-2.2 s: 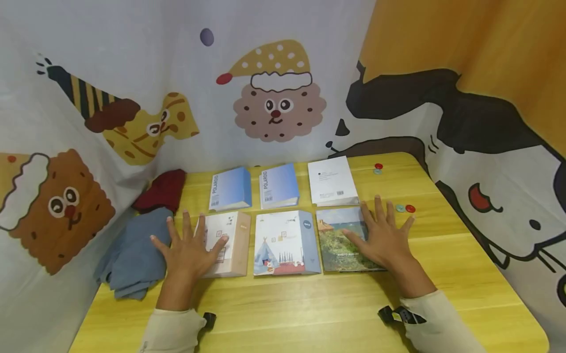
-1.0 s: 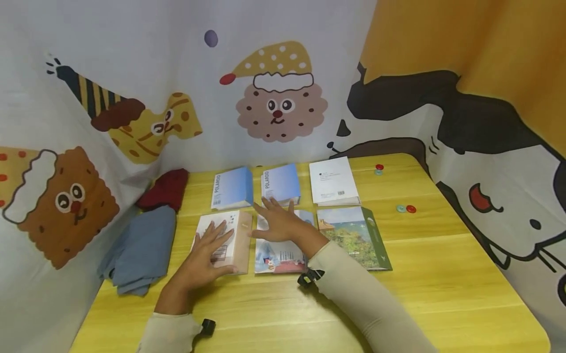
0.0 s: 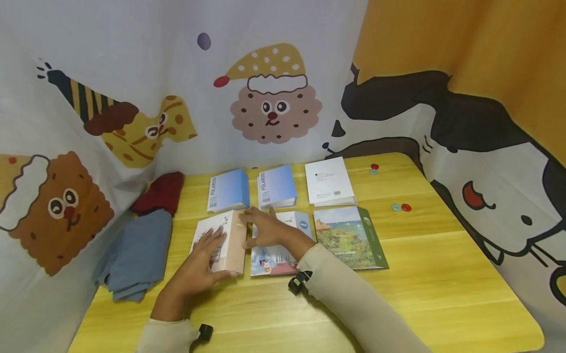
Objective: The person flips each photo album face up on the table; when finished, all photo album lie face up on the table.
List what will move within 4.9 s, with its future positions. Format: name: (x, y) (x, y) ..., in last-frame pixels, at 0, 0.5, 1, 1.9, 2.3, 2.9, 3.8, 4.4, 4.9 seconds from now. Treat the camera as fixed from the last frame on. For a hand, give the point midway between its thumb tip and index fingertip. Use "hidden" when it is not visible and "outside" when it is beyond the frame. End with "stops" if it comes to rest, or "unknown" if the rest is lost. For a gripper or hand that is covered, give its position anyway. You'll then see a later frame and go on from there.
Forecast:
pink-spined photo album with room illustration: (222, 242) (221, 235) (213, 233) (218, 242) stops
photo album with tent illustration: (281, 244) (281, 244) (281, 244) (281, 244) (281, 244) (281, 244) (281, 244) (284, 241) (291, 232)
left hand: (232, 254) (218, 239) (199, 239) (206, 247) (205, 249) (249, 244) (302, 259) (300, 258) (299, 244)
right hand: (241, 231) (232, 220) (219, 231) (228, 249) (253, 234) (295, 220) (300, 224) (299, 222) (305, 205)

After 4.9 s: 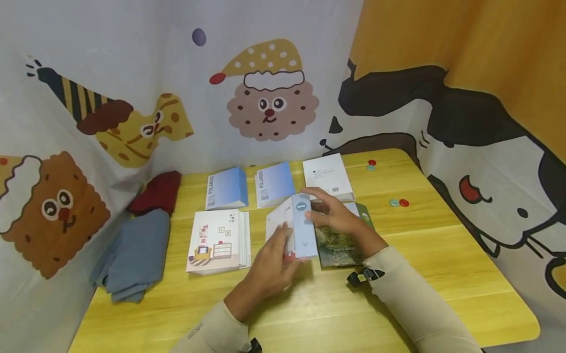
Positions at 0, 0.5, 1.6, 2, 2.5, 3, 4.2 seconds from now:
photo album with tent illustration: (291, 229) (287, 226) (281, 238) stops
left hand: (298, 242) (280, 236) (269, 247) (281, 243) (323, 244) (348, 248) (360, 249)
right hand: (304, 202) (292, 217) (289, 232) (308, 223) (337, 214) (356, 213) (369, 205)

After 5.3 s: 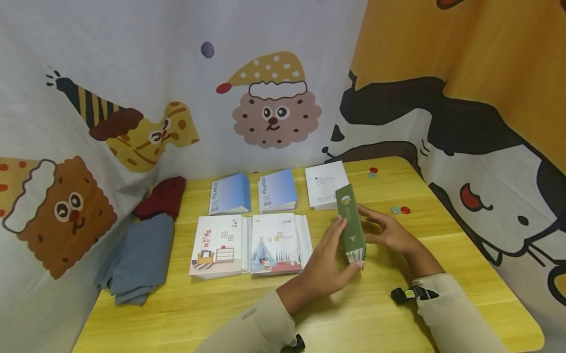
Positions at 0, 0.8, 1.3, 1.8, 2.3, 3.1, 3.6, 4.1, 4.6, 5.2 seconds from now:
green landscape photo album: (351, 226) (343, 234) (346, 241) stops
left hand: (356, 240) (340, 232) (339, 246) (333, 249) (322, 235) (241, 197) (236, 197) (238, 197) (236, 191) (230, 184)
right hand: (359, 222) (355, 233) (356, 236) (352, 235) (354, 229) (296, 198) (266, 193) (250, 197) (248, 200) (242, 192)

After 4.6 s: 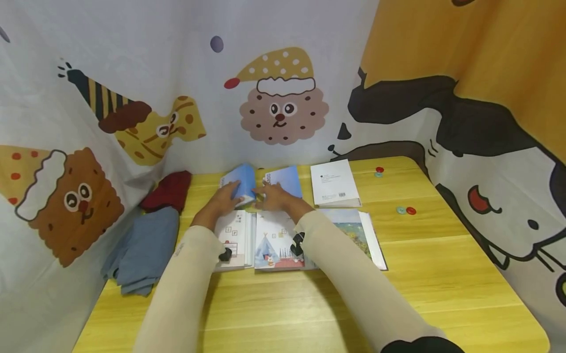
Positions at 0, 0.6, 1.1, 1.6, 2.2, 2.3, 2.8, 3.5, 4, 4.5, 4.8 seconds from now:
left hand: (241, 187) (236, 180) (230, 182) (229, 188) (232, 188) (236, 187) (272, 187) (284, 192) (288, 189) (283, 172) (277, 176)
right hand: (253, 196) (247, 188) (249, 200) (250, 201) (264, 189) (269, 187) (287, 182) (294, 183) (295, 169) (290, 172) (286, 183)

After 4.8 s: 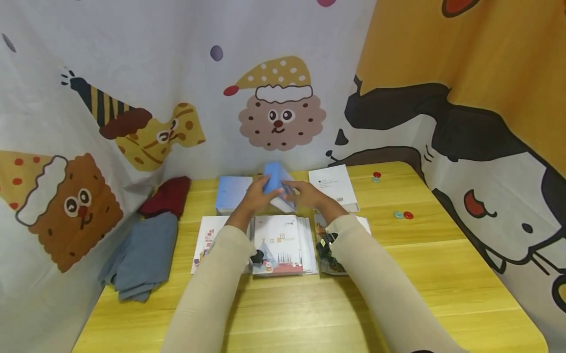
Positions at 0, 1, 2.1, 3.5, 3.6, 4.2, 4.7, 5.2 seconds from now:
left hand: (275, 180) (270, 194) (300, 191) (326, 204) (325, 204) (325, 206) (341, 195) (338, 179)
right hand: (284, 188) (287, 197) (330, 180) (345, 184) (346, 183) (347, 179) (351, 174) (346, 171)

